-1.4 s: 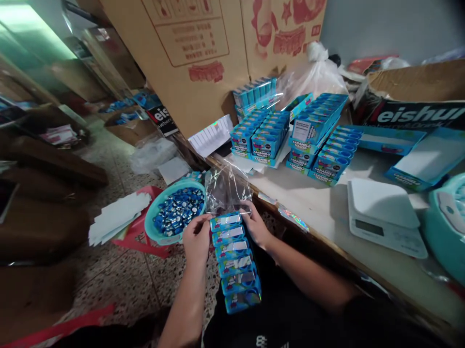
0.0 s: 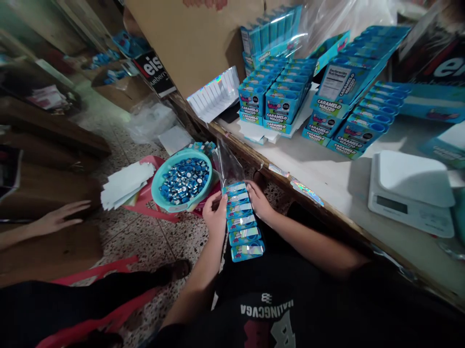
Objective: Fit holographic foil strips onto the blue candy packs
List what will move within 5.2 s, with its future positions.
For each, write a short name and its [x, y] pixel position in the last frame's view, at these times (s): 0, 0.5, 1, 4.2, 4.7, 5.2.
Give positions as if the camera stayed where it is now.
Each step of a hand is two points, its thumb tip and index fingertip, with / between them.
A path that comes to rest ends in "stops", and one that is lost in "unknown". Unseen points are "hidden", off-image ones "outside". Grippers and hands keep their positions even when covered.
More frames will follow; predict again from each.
clear plastic bag: [230, 164] [226, 166] [224, 166] hidden hidden [241, 207]

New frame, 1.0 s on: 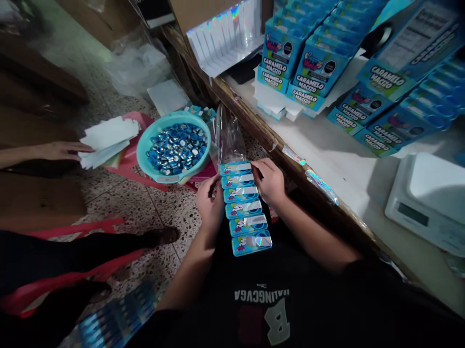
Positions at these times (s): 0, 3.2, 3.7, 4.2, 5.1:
clear plastic bag: [229, 138] hidden hidden [243, 191] [237, 199]

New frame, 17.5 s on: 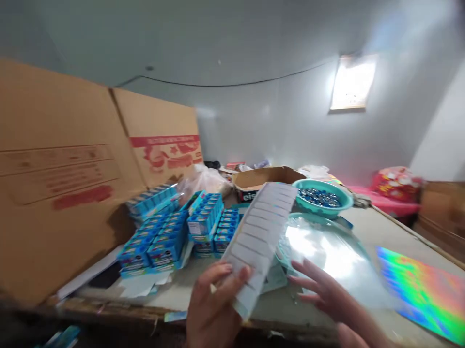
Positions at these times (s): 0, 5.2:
left hand: [234, 286]/[244, 275] [315, 283]/[338, 267]
right hand: [328, 315]/[301, 263] [422, 324]/[414, 304]

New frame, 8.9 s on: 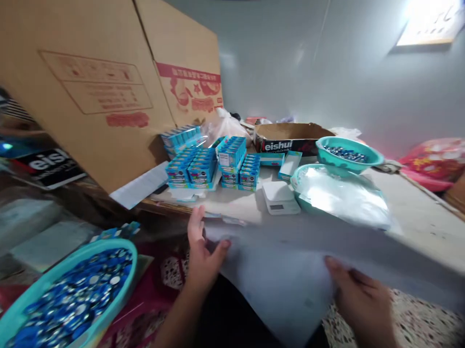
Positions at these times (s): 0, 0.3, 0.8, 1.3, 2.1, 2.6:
large holographic foil sheet: [291, 271] [251, 239] [237, 247] [247, 275] [246, 245] [247, 260]
left hand: [227, 234]/[210, 212] [221, 241]/[217, 234] [206, 244]/[202, 237] unknown
right hand: [317, 252]/[311, 248] [284, 226]/[282, 230] [267, 229]/[263, 223] [274, 240]/[272, 241] [272, 236]/[264, 210] [262, 242]/[255, 242]

